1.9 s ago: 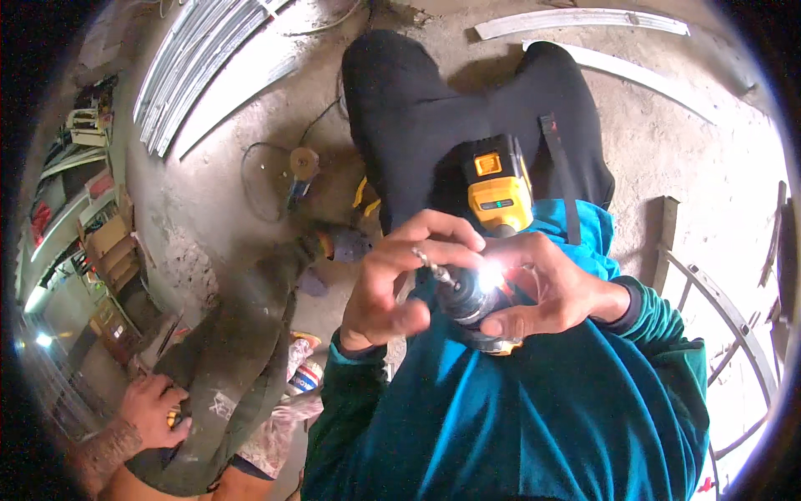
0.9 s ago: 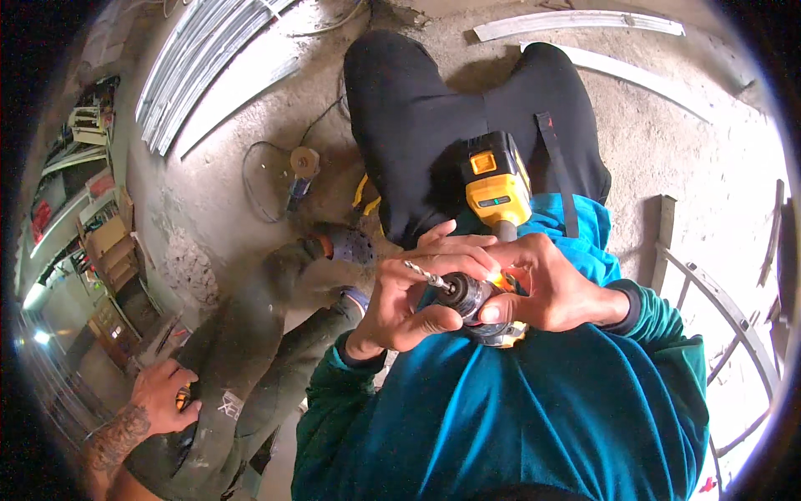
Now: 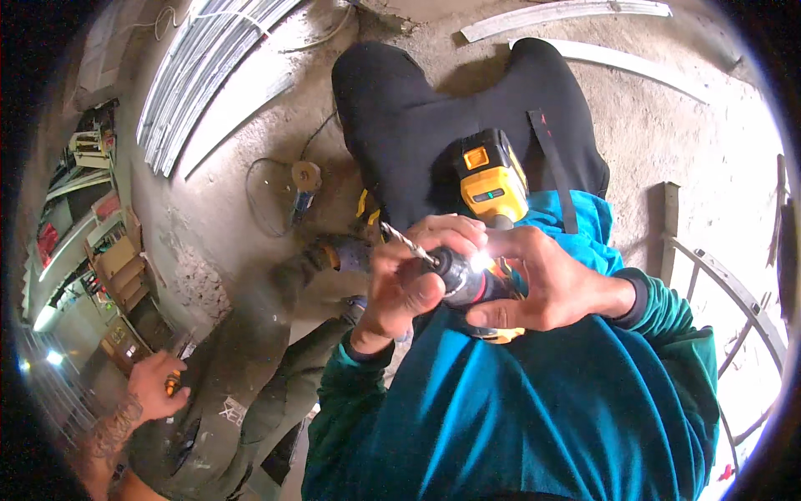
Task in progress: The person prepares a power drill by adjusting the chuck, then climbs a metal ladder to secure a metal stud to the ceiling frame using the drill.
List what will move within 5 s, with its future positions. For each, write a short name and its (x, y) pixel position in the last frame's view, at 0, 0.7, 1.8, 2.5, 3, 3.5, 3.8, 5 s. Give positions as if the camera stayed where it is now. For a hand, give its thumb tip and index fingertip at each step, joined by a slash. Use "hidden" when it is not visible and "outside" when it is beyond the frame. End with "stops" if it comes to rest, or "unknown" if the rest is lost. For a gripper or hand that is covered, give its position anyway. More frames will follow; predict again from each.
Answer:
yellow and black cordless drill: (486, 259) (509, 235) (579, 221) (533, 229) (509, 224) (492, 214) (490, 215) (498, 223)
left hand: (445, 288)/(470, 242) (492, 256)/(527, 204) (580, 252)/(602, 217) (543, 271)/(523, 194) (502, 252)/(475, 187) (454, 222)/(434, 164) (451, 223)/(434, 165) (482, 214)/(480, 162)
right hand: (475, 319)/(470, 279) (508, 301)/(481, 226) (637, 254)/(588, 186) (553, 295)/(535, 195) (511, 280)/(504, 203) (507, 228)/(491, 198) (504, 228)/(489, 200) (496, 252)/(466, 208)

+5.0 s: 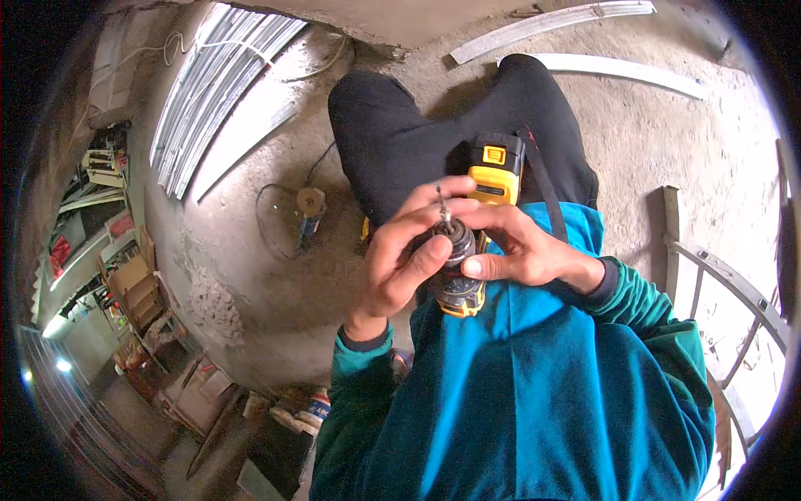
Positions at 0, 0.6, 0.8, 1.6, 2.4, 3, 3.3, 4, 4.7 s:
yellow and black cordless drill: (469, 242) (473, 242) (473, 245) (474, 245) (473, 242) (476, 245) (480, 245) (494, 240) (501, 237)
left hand: (451, 234)/(451, 185) (453, 268)/(459, 229) (468, 278)/(460, 238) (467, 270)/(476, 233) (466, 279)/(478, 235) (500, 279)/(469, 239) (491, 309)/(501, 245) (535, 288)/(518, 220) (543, 281)/(511, 229)
right hand: (468, 269)/(441, 230) (474, 294)/(447, 247) (478, 303)/(453, 255) (483, 301)/(452, 251) (486, 302)/(442, 239) (477, 304)/(459, 262) (478, 316)/(464, 264) (526, 292)/(501, 232) (528, 277)/(521, 229)

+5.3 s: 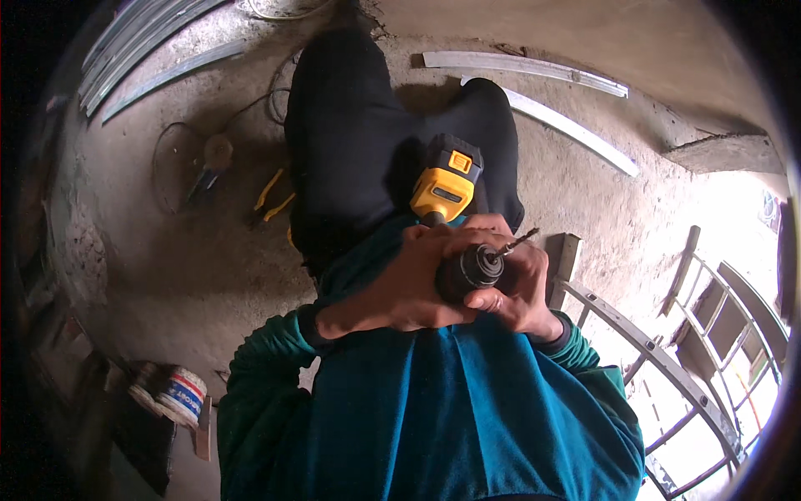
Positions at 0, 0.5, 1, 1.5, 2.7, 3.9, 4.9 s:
left hand: (474, 309)/(503, 243) (424, 258)/(411, 194) (471, 297)/(495, 236) (476, 303)/(488, 223) (453, 284)/(456, 240) (419, 228)/(413, 190) (436, 288)/(443, 232)
right hand: (461, 310)/(456, 252) (465, 294)/(448, 245) (463, 298)/(444, 244) (468, 295)/(460, 237) (440, 298)/(428, 243) (432, 305)/(421, 254) (434, 312)/(420, 253)

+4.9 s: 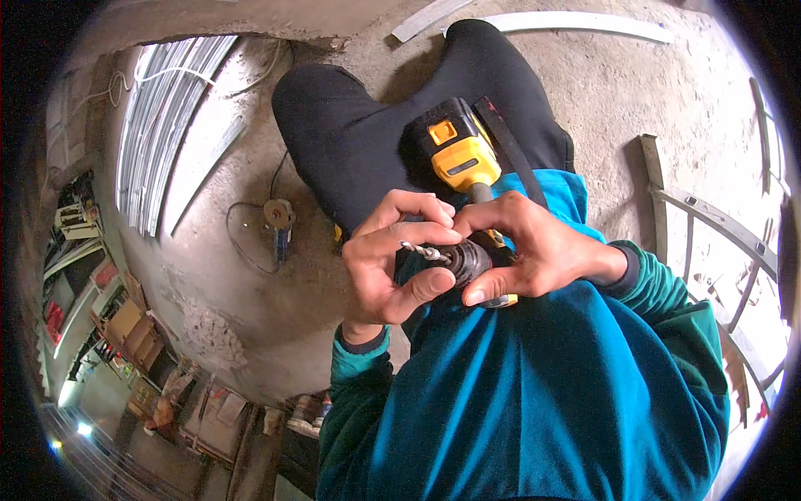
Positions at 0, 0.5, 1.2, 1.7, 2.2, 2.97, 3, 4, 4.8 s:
yellow and black cordless drill: (472, 225) (472, 225) (475, 225) (479, 225) (476, 227) (468, 221) (468, 222) (485, 204) (461, 222)
left hand: (456, 293)/(454, 226) (462, 288)/(461, 227) (472, 298)/(473, 239) (478, 297)/(467, 246) (460, 290)/(502, 236) (493, 293)/(475, 197) (501, 296)/(475, 202) (533, 298)/(542, 271) (442, 266)/(458, 212)
right hand: (473, 310)/(451, 250) (470, 304)/(451, 249) (485, 306)/(457, 247) (476, 299)/(466, 241) (492, 296)/(466, 252) (493, 294)/(477, 226) (501, 297)/(481, 224) (487, 282)/(510, 237) (463, 280)/(450, 212)

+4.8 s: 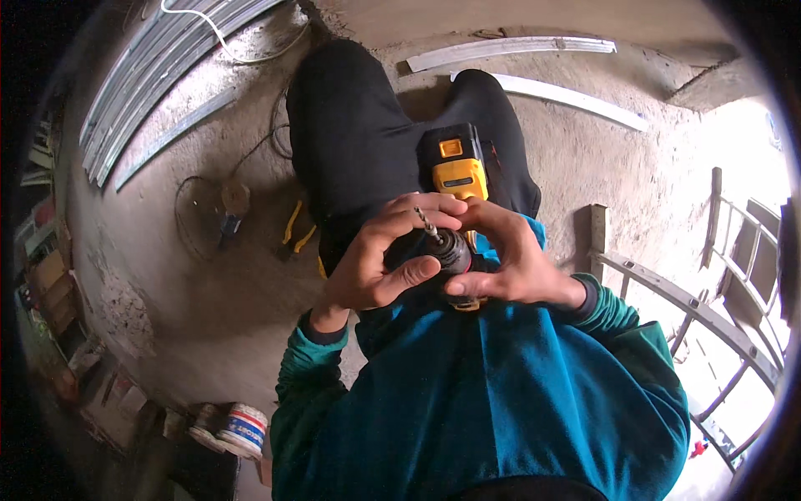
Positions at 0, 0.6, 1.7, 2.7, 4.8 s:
yellow and black cordless drill: (461, 230) (457, 234) (457, 232) (465, 230) (619, 163)
left hand: (443, 263)/(458, 221) (456, 282)/(450, 222) (453, 297)/(438, 230) (441, 282)/(458, 227) (396, 218)/(389, 155)
right hand: (450, 284)/(445, 223) (448, 301)/(437, 243) (430, 296)/(431, 258) (442, 286)/(428, 238) (599, 173)/(593, 150)

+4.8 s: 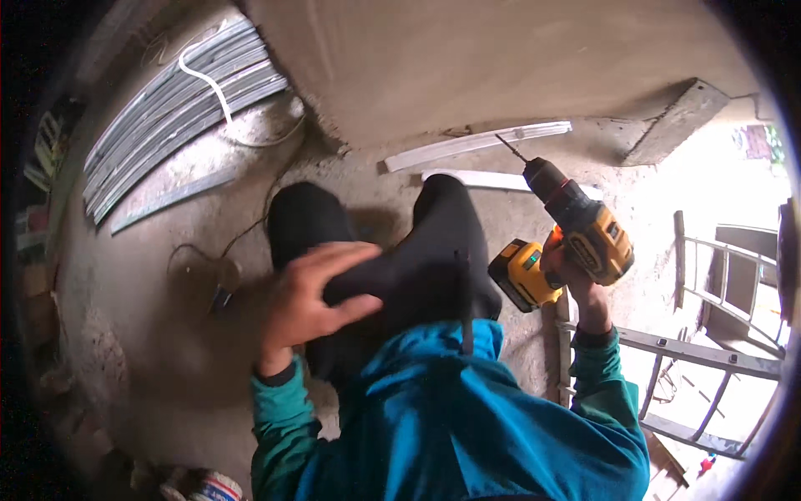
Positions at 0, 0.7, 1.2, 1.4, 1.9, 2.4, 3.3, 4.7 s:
yellow and black cordless drill: (569, 238) (543, 225) (541, 245) (526, 241) (519, 222) (523, 216) (525, 210) (525, 208)
short silver metal stud: (511, 182) (512, 185) (461, 210) (454, 210) stops
left hand: (375, 303)/(370, 252) (462, 190)/(461, 172) (397, 225)/(398, 200) (425, 222)/(419, 194) (442, 214)/(435, 187) stops
right hand: (551, 251)/(546, 231) (531, 229)/(537, 214) (528, 250)/(534, 234) (514, 246)/(520, 230) (508, 230)/(509, 214) (516, 227)/(517, 216) (520, 226)/(521, 211) (523, 227)/(524, 210)

